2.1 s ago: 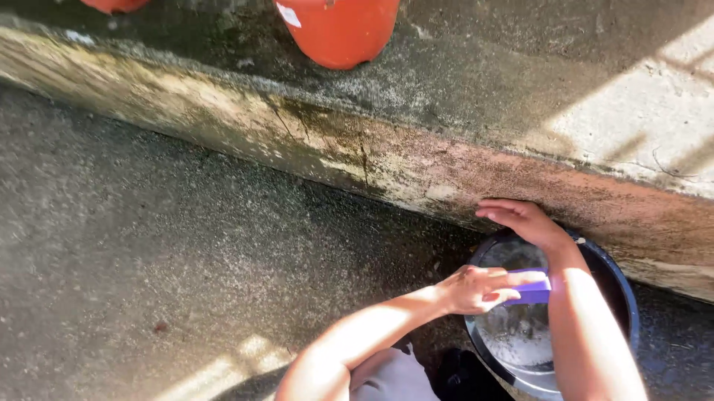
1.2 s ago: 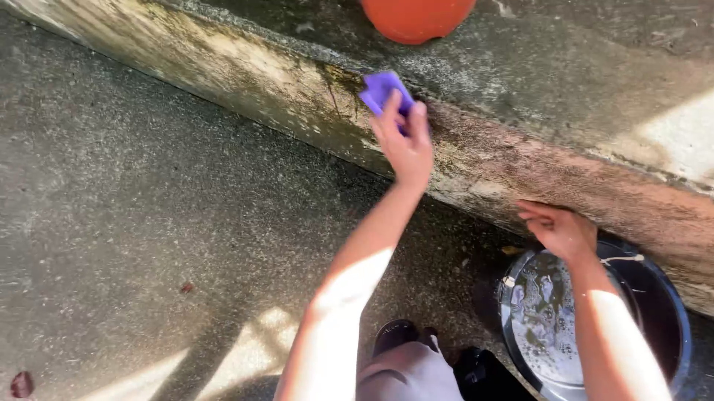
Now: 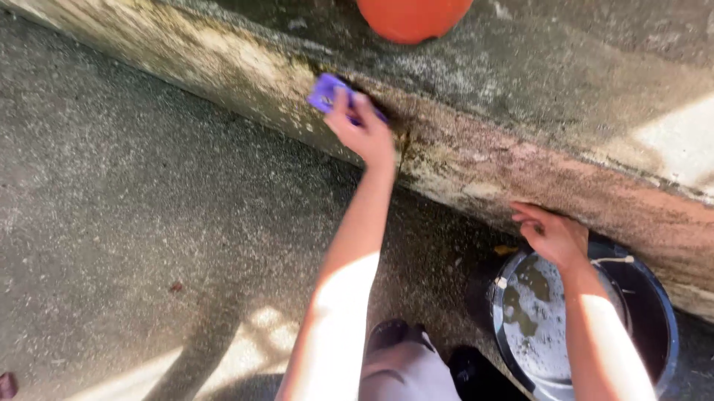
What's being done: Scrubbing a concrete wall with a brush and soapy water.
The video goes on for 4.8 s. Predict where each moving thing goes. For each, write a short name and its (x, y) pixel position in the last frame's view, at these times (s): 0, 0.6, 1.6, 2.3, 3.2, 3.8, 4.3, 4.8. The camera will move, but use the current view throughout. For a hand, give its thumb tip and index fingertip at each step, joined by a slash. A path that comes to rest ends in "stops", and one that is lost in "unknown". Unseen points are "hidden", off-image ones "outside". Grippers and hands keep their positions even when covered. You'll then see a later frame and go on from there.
purple scrub brush: (339, 99) (433, 175) hidden (395, 100) (358, 163) (364, 161) (432, 153) (423, 145)
black plastic bucket: (583, 325) (583, 325) (583, 325) (583, 325) (583, 325) (583, 325) (583, 325) (581, 310)
left hand: (372, 101)/(355, 94) (427, 177)/(417, 166) (549, 320)/(575, 297) (440, 127)/(412, 97) (375, 160)/(362, 149) (378, 160)/(367, 149) (441, 157)/(433, 134) (415, 163)/(424, 147)
right hand: (528, 232)/(513, 207) (535, 238)/(540, 211) (537, 326)/(543, 314) (503, 264)/(534, 228) unknown

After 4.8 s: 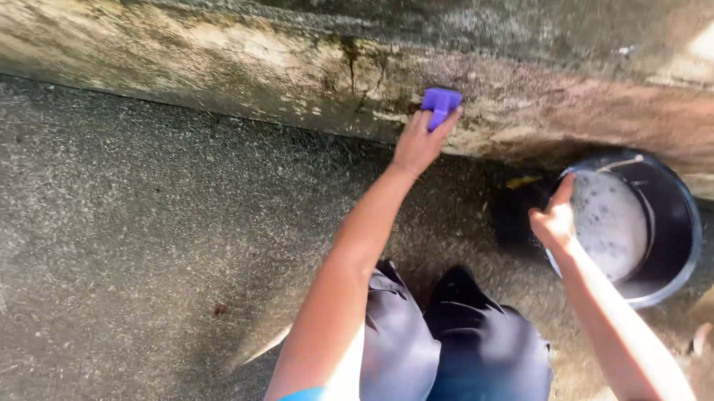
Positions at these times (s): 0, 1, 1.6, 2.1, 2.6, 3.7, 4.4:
purple scrub brush: (441, 106) (409, 158) (424, 179) (430, 141) (406, 161) (417, 161) (476, 161)
black plastic bucket: (620, 228) (552, 226) (532, 229) stops
left hand: (432, 127)/(445, 108) (403, 186)/(428, 152) (418, 190)/(422, 174) (432, 148)/(435, 144) (418, 170)/(440, 163) (415, 171)/(419, 167) (450, 174)/(459, 165)
right hand: (536, 211)/(581, 177) (486, 265)/(492, 211) (501, 188)/(494, 193) (513, 82)/(514, 80) (507, 77)/(523, 44) (489, 83)/(514, 35) (496, 80)/(515, 36)

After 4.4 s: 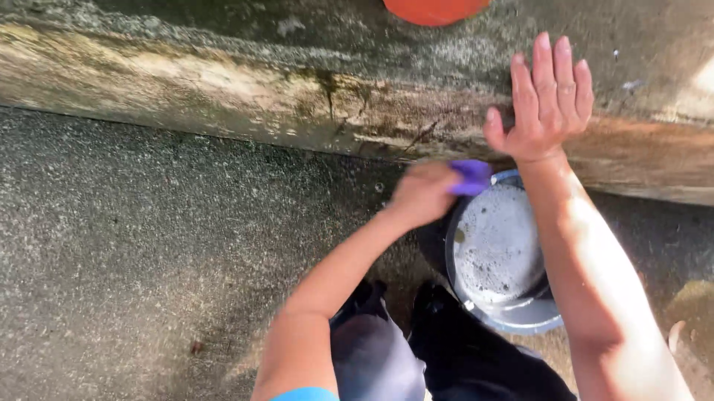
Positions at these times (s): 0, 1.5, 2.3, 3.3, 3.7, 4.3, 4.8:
purple scrub brush: (465, 177) (423, 172) (435, 178) (419, 159) (392, 168) (414, 178) (479, 229)
black plastic bucket: (527, 250) (530, 257) (535, 252) (530, 251) (527, 249) (538, 262) (546, 271)
left hand: (438, 190)/(448, 182) (408, 183)/(422, 178) (428, 185)/(432, 181) (411, 173)/(425, 166) (404, 181)/(412, 171) (414, 187)/(422, 181) (514, 268)/(530, 248)
right hand: (498, 107)/(519, 58) (484, 179)/(506, 189) (486, 175)/(509, 184) (480, 179)/(505, 186) (478, 176)/(502, 185) (488, 179)/(512, 186) (491, 247)/(492, 231)

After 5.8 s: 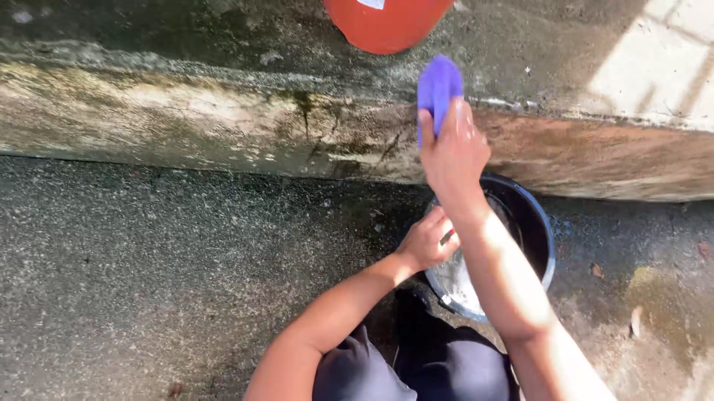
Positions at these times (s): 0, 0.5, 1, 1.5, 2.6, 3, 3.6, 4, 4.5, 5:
purple scrub brush: (440, 94) (356, 84) (333, 81) (246, 78) (277, 88) (362, 108) (423, 156) (456, 182) (278, 81) (345, 116)
left hand: (459, 232)/(450, 229) (455, 240)/(451, 230) (351, 140)/(341, 116) (311, 96)/(276, 84) (337, 104)/(323, 99) (369, 124)/(371, 112) (452, 231)/(455, 226) (454, 199)/(454, 188) (322, 105)/(292, 88) (344, 136)/(347, 118)
right hand: (453, 105)/(477, 100) (373, 105)/(393, 91) (367, 110)/(370, 101) (480, 69)/(491, 80) (427, 95)/(427, 82) (441, 79)/(436, 70) (443, 87)/(433, 70) (475, 56)/(465, 48) (401, 142)/(394, 116) (415, 152)/(415, 145)

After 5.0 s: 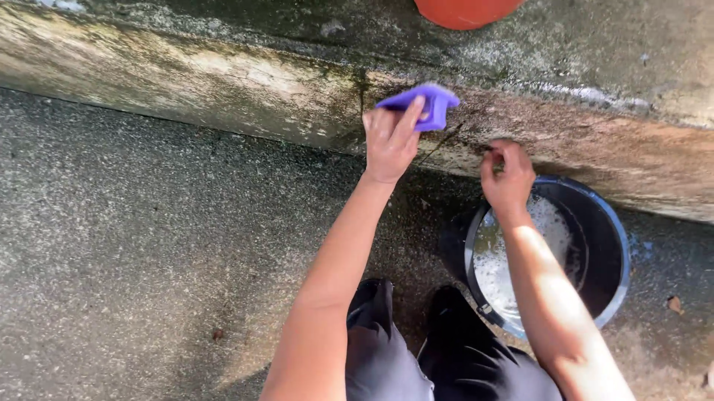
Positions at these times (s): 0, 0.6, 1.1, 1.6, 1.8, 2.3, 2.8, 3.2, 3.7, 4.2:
purple scrub brush: (421, 106) (398, 114) (358, 40) (349, 60) (342, 107) (358, 85) (467, 105) (542, 236) (531, 261) (552, 222)
left hand: (415, 127)/(424, 109) (413, 117)/(391, 96) (391, 78)/(351, 56) (383, 85)/(345, 67) (377, 100)/(339, 90) (396, 95)/(372, 87) (451, 121)/(427, 102) (532, 247)/(553, 243) (526, 256)/(531, 249) (532, 226)/(536, 214)
right hand: (491, 154)/(493, 146) (487, 152)/(502, 144) (484, 156)/(503, 144) (485, 157)/(506, 146) (484, 156)/(506, 146) (487, 158)/(510, 147) (497, 156)/(514, 150) (538, 252)/(522, 228) (530, 261)/(535, 264) (558, 211)/(554, 208)

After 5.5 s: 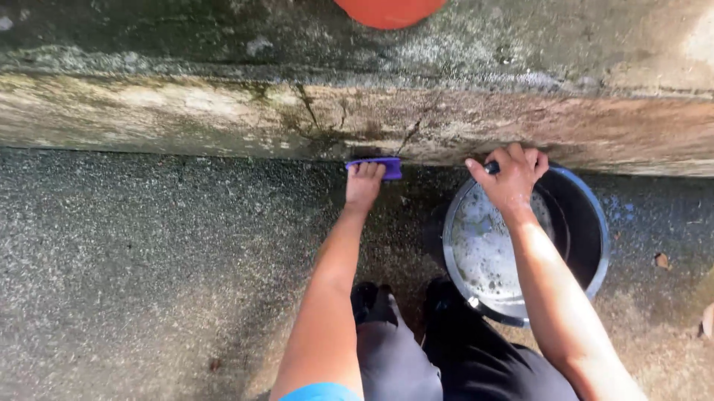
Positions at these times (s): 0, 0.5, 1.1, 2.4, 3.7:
purple scrub brush: (375, 168) (341, 170) (337, 169) (380, 171) hidden
left hand: (391, 176)/(395, 172) (362, 182)/(362, 170) (368, 176)/(357, 168) (391, 186)/(388, 180) (509, 264)/(511, 248)
right hand: (467, 169)/(488, 169) (468, 170)/(490, 171) (472, 171)/(492, 173) (469, 172)/(488, 174) (489, 235)/(481, 225)

